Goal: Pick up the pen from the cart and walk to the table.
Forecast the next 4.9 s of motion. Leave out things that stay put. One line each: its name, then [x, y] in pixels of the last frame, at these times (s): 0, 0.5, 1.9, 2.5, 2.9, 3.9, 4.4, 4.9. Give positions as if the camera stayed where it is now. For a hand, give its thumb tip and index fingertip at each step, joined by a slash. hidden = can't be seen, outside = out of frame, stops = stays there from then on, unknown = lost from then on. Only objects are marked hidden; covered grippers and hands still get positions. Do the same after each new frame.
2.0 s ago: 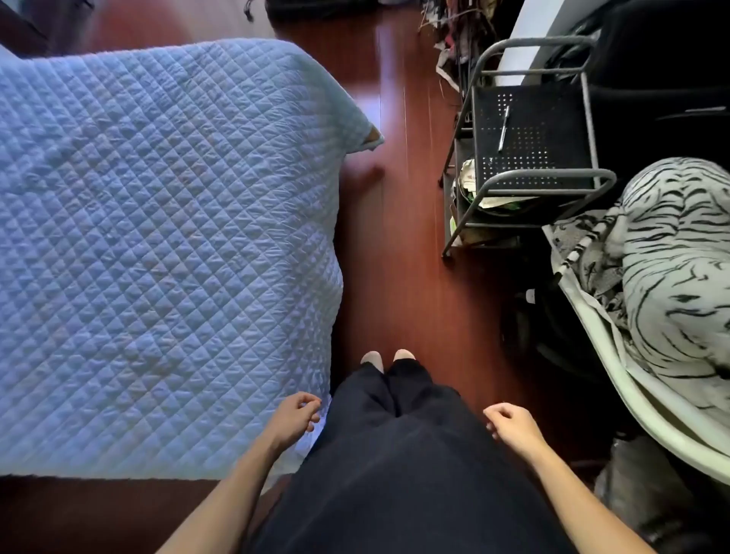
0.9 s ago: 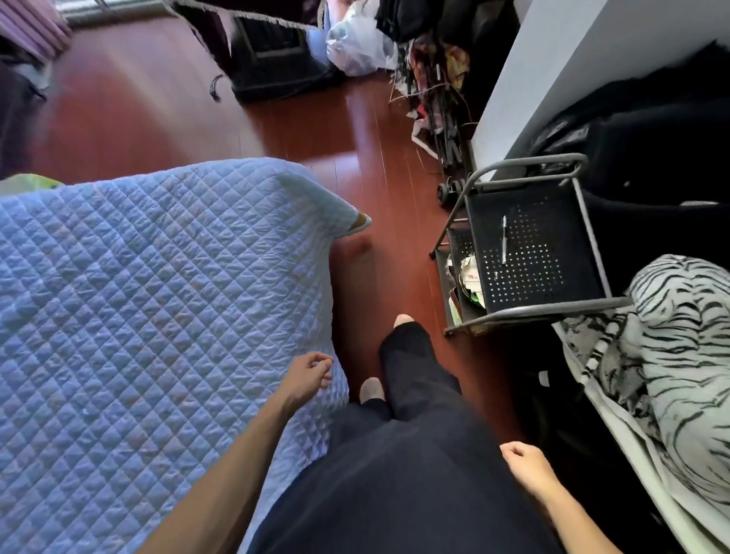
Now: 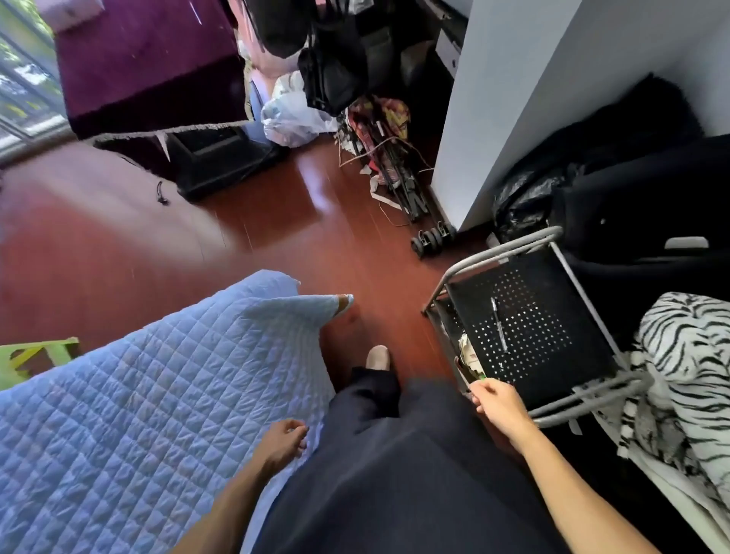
black and clear pen barrel: [498, 324] [498, 324] [498, 324] [454, 313] [437, 282] [334, 131] [267, 68] [184, 44]
left hand: [301, 434]/[305, 441] [358, 349]/[363, 356] [373, 329]/[376, 335] [324, 366]/[332, 368] [300, 361]/[310, 360] [233, 200]/[239, 194] [211, 191]/[217, 184] [157, 180]/[153, 170]
right hand: [474, 391]/[467, 399] [491, 384]/[485, 385] [493, 317]/[498, 321] [452, 310]/[450, 313] [433, 275]/[432, 278] [329, 127]/[326, 128] [264, 71]/[260, 68] [183, 47]/[180, 47]

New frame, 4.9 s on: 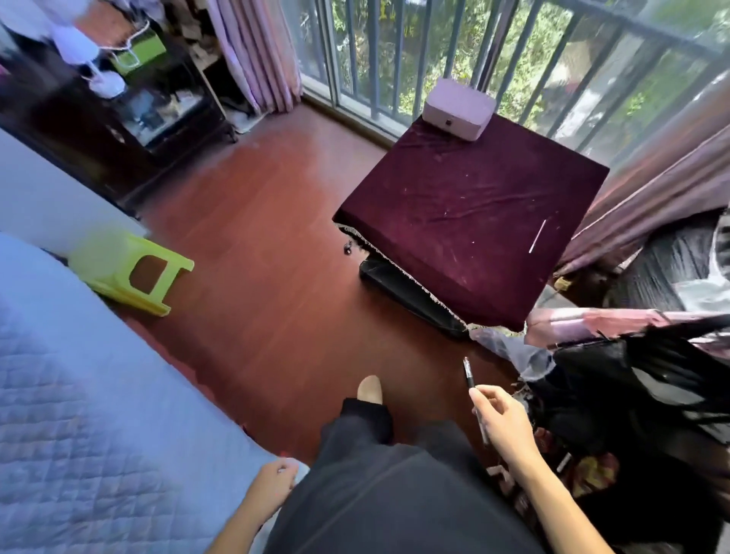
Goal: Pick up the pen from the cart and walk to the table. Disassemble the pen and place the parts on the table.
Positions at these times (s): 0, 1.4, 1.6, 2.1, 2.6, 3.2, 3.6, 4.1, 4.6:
black and clear pen barrel: [476, 401] [493, 222] [478, 212] [460, 191] [433, 224] [440, 216] [442, 211] [442, 211] [438, 206]
clear pen cap with clip: hidden hidden hidden hidden hidden [448, 210] [448, 206] [447, 207] [455, 182]
left hand: [291, 476]/[293, 488] [375, 218]/[378, 222] [416, 197]/[420, 202] [468, 183]/[472, 182] [439, 218]/[447, 221] [445, 209]/[446, 221] [446, 204]/[451, 213] [445, 205]/[452, 212] [440, 205]/[447, 207]
right hand: [472, 396]/[469, 399] [493, 219]/[493, 215] [475, 212]/[480, 206] [455, 193]/[460, 193] [455, 219]/[453, 216] [449, 213]/[446, 215] [449, 212]/[447, 214] [448, 214]/[445, 215] [458, 181]/[454, 182]

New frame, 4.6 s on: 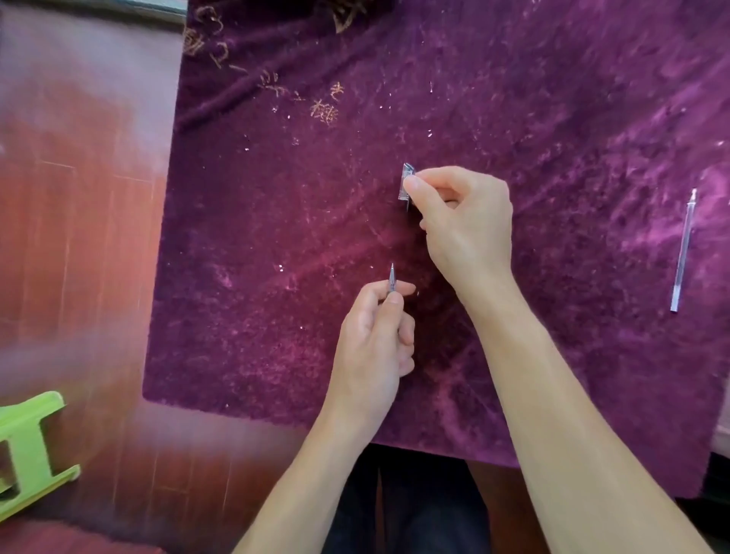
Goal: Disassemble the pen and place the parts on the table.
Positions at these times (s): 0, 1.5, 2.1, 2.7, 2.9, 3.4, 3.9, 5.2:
black and clear pen barrel: [391, 299] [428, 351] [429, 342] [423, 349] [417, 344] [413, 340] [411, 331] [402, 279]
small metal pen tip cone: [392, 275] hidden hidden hidden [422, 322] [418, 319] [421, 300] [430, 187]
left hand: [396, 296]/[419, 290] [425, 348]/[445, 331] [420, 341]/[444, 344] [415, 339]/[458, 349] [409, 336]/[448, 341] [404, 331]/[440, 336] [400, 325]/[434, 324] [392, 275]/[423, 275]
right hand: [416, 176]/[404, 187] [441, 316]/[438, 326] [445, 315]/[431, 317] [429, 312]/[421, 316] [432, 308]/[410, 309] [428, 305]/[413, 308] [427, 289]/[421, 293] [435, 189]/[428, 180]

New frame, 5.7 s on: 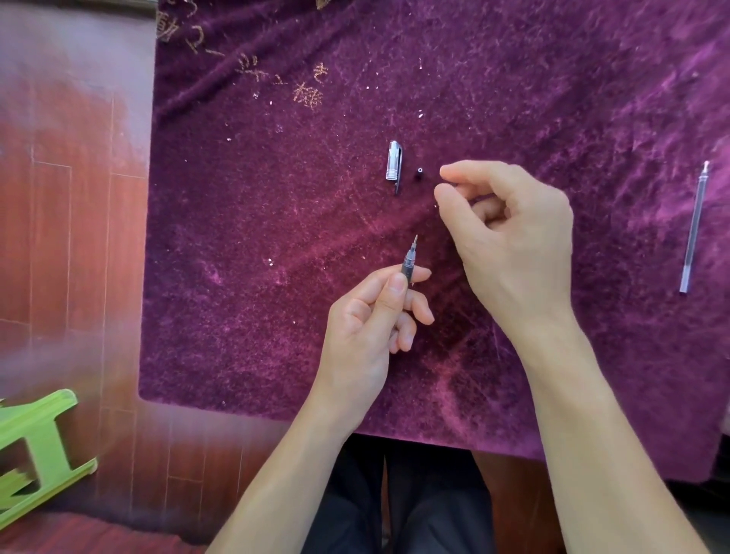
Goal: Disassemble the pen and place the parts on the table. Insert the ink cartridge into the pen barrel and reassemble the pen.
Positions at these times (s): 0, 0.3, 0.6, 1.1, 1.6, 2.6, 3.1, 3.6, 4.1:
black and clear pen barrel: [406, 278] [428, 294] [441, 321] [444, 335] [447, 311] [420, 305] [420, 311] [417, 312] [417, 316]
thin ink cartridge: [414, 242] [441, 258] [457, 293] [468, 304] [500, 232] [572, 154] [579, 152] [583, 138] [583, 138]
left hand: [395, 276]/[426, 274] [419, 290]/[452, 288] [433, 318]/[463, 313] [434, 330]/[462, 332] [442, 306]/[469, 307] [420, 282]/[449, 279] [422, 286]/[450, 285] stops
right hand: [452, 190]/[444, 178] [462, 283]/[445, 280] [467, 299]/[456, 296] [479, 282]/[471, 288] [530, 172]/[515, 179] [592, 80]/[572, 90] [603, 80]/[586, 87] [722, 173]/[719, 170] [714, 163]/[708, 171]

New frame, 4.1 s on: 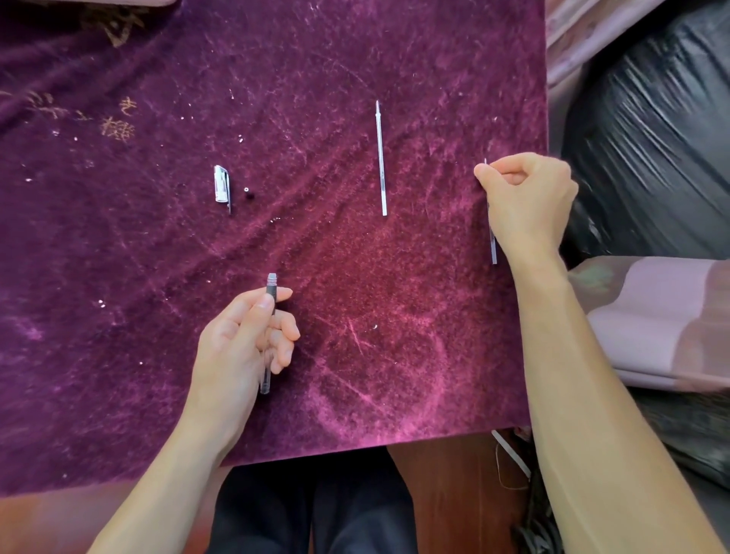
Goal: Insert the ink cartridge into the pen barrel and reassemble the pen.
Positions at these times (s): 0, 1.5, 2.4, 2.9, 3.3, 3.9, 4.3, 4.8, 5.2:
thin ink cartridge: [490, 215] [328, 224] [334, 213] [330, 214] [325, 216] [319, 208] [322, 212] [309, 206] [299, 215]
right hand: [484, 160]/[486, 167] [338, 185]/[330, 195] [346, 173]/[335, 180] [341, 175]/[330, 181] [339, 174]/[330, 179] [328, 168]/[318, 171] [332, 172]/[322, 177] [311, 163]/[302, 168] [297, 174]/[290, 178]

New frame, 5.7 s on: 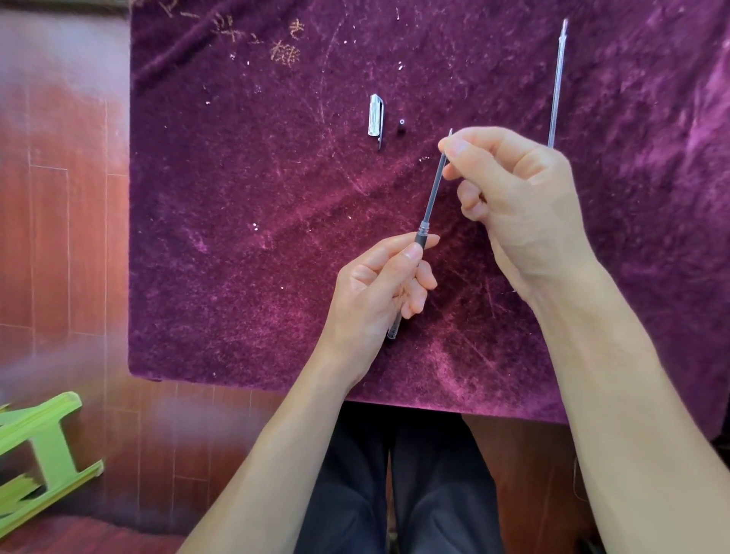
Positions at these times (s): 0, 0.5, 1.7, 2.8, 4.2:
small metal pen tip cone: [401, 124] [401, 124] hidden [423, 169] [419, 212]
thin ink cartridge: [433, 192] [425, 209] [417, 209] [417, 209] hidden
right hand: [452, 148]/[445, 153] [438, 197]/[429, 200] [399, 120]/[405, 106] [435, 166]/[432, 159] [428, 217]/[417, 215]

